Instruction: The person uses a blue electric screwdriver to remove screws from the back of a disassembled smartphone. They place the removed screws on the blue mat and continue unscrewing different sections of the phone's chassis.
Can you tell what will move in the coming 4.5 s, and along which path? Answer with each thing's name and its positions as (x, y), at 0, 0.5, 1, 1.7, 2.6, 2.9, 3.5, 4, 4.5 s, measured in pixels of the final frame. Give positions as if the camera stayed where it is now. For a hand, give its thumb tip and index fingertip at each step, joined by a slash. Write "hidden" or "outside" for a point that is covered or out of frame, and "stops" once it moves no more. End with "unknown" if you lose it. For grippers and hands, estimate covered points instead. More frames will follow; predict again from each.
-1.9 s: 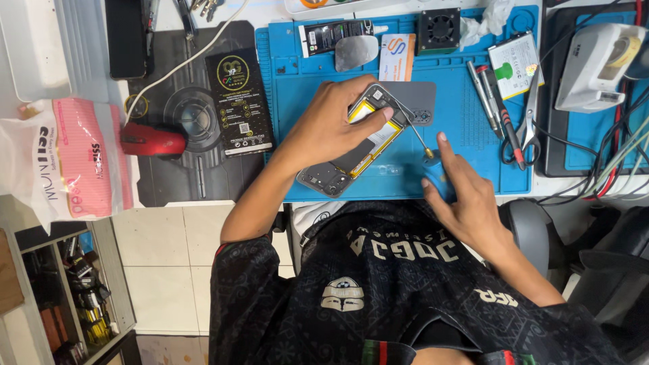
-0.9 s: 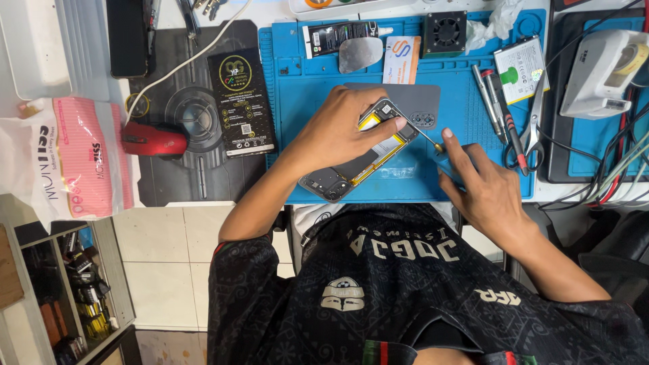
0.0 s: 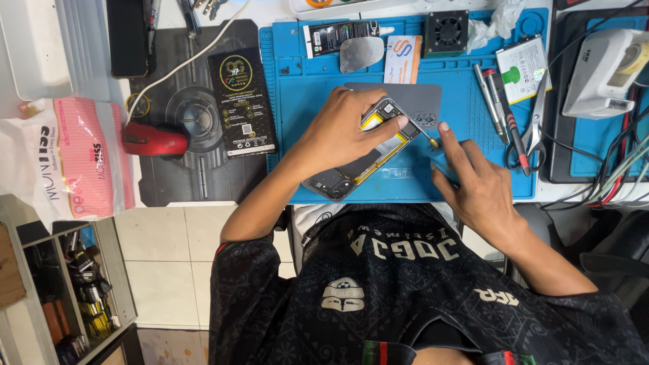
blue electric screwdriver: (445, 161) (446, 161) (443, 161) (466, 144) (450, 160) stops
left hand: (404, 122)/(397, 111) (403, 124)/(400, 108) (406, 118)/(407, 99) (409, 125)/(381, 127) (403, 119)/(400, 107) (406, 120)/(397, 110) (404, 120)/(403, 107) (407, 119)/(402, 108) (410, 120)/(396, 112)
right hand: (434, 171)/(444, 125) (436, 170)/(443, 124) (431, 168)/(444, 122) (452, 148)/(472, 101) (439, 169)/(443, 124) stops

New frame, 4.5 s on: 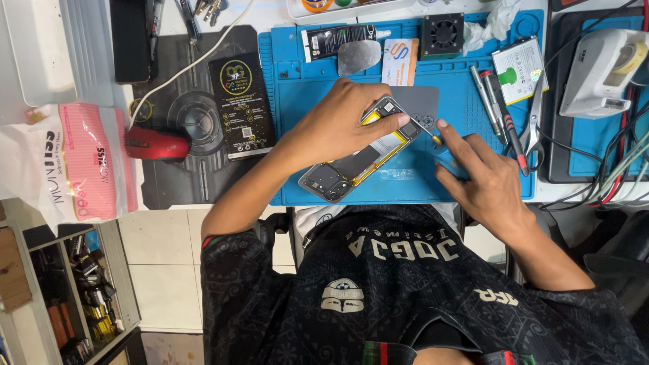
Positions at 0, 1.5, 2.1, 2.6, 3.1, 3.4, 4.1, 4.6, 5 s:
opened smartphone chassis: (360, 150) (343, 161) (358, 137) (363, 136) (362, 141) (358, 144) (357, 142) (369, 134) (367, 138)
blue electric screwdriver: (449, 158) (459, 162) (467, 155) (467, 159) (467, 156) (472, 151) (472, 150) (465, 159) (466, 156)
left hand: (407, 120)/(394, 112) (396, 134)/(391, 123) (414, 107)/(390, 95) (419, 109)/(398, 94) (421, 120)/(400, 96) (417, 124)/(398, 98) (419, 119)/(402, 97) (423, 110)/(403, 91) (420, 110)/(396, 93)
right hand: (438, 168)/(442, 122) (446, 177)/(439, 129) (454, 162)/(459, 114) (454, 164)/(459, 118) (453, 163)/(453, 117) (458, 162)/(455, 114) (455, 156)/(462, 108) (452, 163)/(462, 119) (453, 162)/(462, 115)

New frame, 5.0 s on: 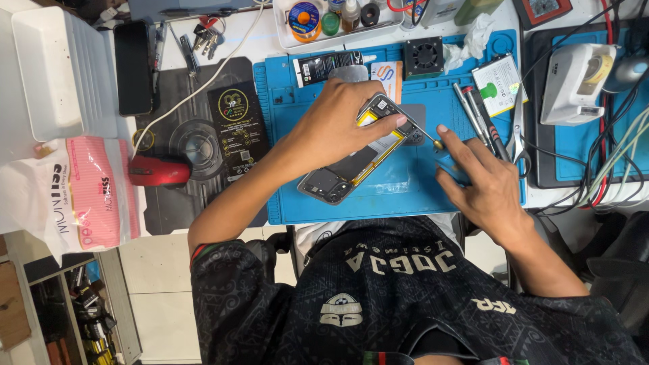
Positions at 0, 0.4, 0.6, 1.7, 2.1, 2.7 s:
opened smartphone chassis: (357, 150) (360, 154) (360, 151) (358, 165) (373, 176) (371, 175)
blue electric screwdriver: (451, 163) (449, 160) (453, 155) (473, 155) (470, 142) (456, 157)
left hand: (403, 122)/(381, 109) (407, 129)/(382, 113) (406, 128)/(379, 118) (402, 163)/(398, 133) (413, 190)/(416, 148) (418, 171)/(409, 136)
right hand: (440, 170)/(444, 126) (438, 167)/(439, 122) (441, 162)/(447, 117) (454, 159)/(471, 120) (445, 152)/(465, 121) (444, 162)/(442, 126)

